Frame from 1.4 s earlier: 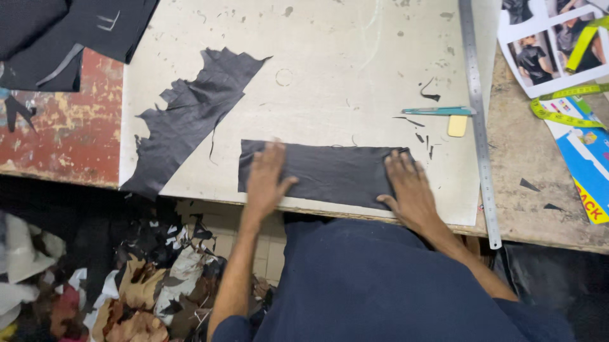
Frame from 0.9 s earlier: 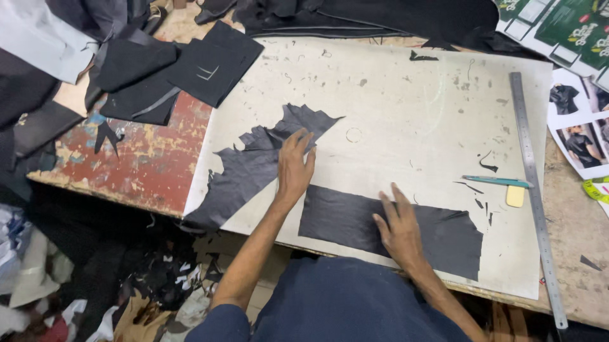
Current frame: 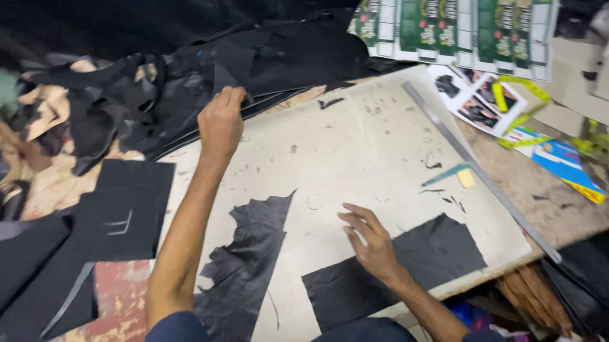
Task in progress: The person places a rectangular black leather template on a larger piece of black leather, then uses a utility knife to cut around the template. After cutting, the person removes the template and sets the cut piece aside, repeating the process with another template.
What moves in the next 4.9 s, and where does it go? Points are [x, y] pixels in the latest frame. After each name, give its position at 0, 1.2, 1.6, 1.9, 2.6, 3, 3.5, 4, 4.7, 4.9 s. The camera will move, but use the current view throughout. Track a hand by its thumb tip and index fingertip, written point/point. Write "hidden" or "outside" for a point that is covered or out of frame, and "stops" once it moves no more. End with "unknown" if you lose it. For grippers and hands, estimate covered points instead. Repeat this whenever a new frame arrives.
glossy black rectangular leather panel: [395, 271] [395, 271] [395, 271] hidden hidden hidden hidden [432, 250] [408, 239] [407, 233]
matte black rectangular leather panel: [234, 68] [405, 277] [390, 262] [376, 260] [375, 256] [386, 257] [393, 269] hidden hidden hidden
yellow tailor's chalk: [466, 178] [466, 178] [466, 178] [466, 178] [466, 178] [466, 178] [466, 178] [466, 178] [435, 264] [407, 261]
left hand: [234, 104]/[241, 99] [382, 246]/[399, 247] [306, 297]/[311, 294] [293, 292]/[283, 291] [298, 280]/[272, 272] [308, 283]/[289, 266] [333, 296]/[330, 279] [443, 265]/[419, 229] [415, 277]/[384, 238] [414, 275]/[376, 237]
right hand: [345, 228]/[339, 213] [440, 283]/[418, 266] [434, 284]/[427, 253] [419, 283]/[413, 250] [449, 243]/[462, 231] [450, 235]/[456, 232] [469, 247]/[479, 227] [473, 193]/[479, 178] [435, 264]/[424, 251] [409, 265]/[398, 256]

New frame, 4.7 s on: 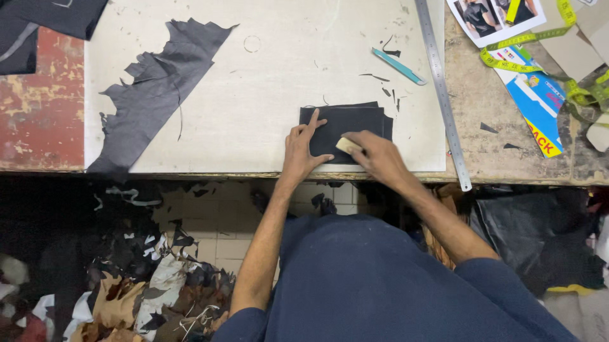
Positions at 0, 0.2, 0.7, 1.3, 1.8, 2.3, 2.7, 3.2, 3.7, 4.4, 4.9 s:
glossy black rectangular leather panel: [346, 131] [349, 125] [346, 128] [344, 135] [335, 130] [223, 28] outside outside outside outside outside
yellow tailor's chalk: [347, 145] [322, 134] [365, 118] [417, 98] [434, 104] stops
folded black leather stack with chalk mark: [69, 14] [69, 14] [69, 14] [69, 14] [69, 14] [69, 14] [69, 14] outside outside outside outside
left hand: [332, 161]/[314, 110] [333, 160]/[307, 105] [333, 160]/[309, 105] [315, 142]/[297, 110] [296, 122]/[291, 120] [191, 5]/outside outside/[35, 1] outside unknown
right hand: [351, 150]/[346, 135] [326, 142]/[320, 130] [336, 139]/[321, 136] [423, 103]/[420, 92] [403, 135]/[415, 116] [304, 139]/[296, 129] [253, 134]/[246, 121] [279, 140]/[283, 130] [288, 145]/[295, 139] [275, 142]/[279, 129] [225, 48]/[231, 24]

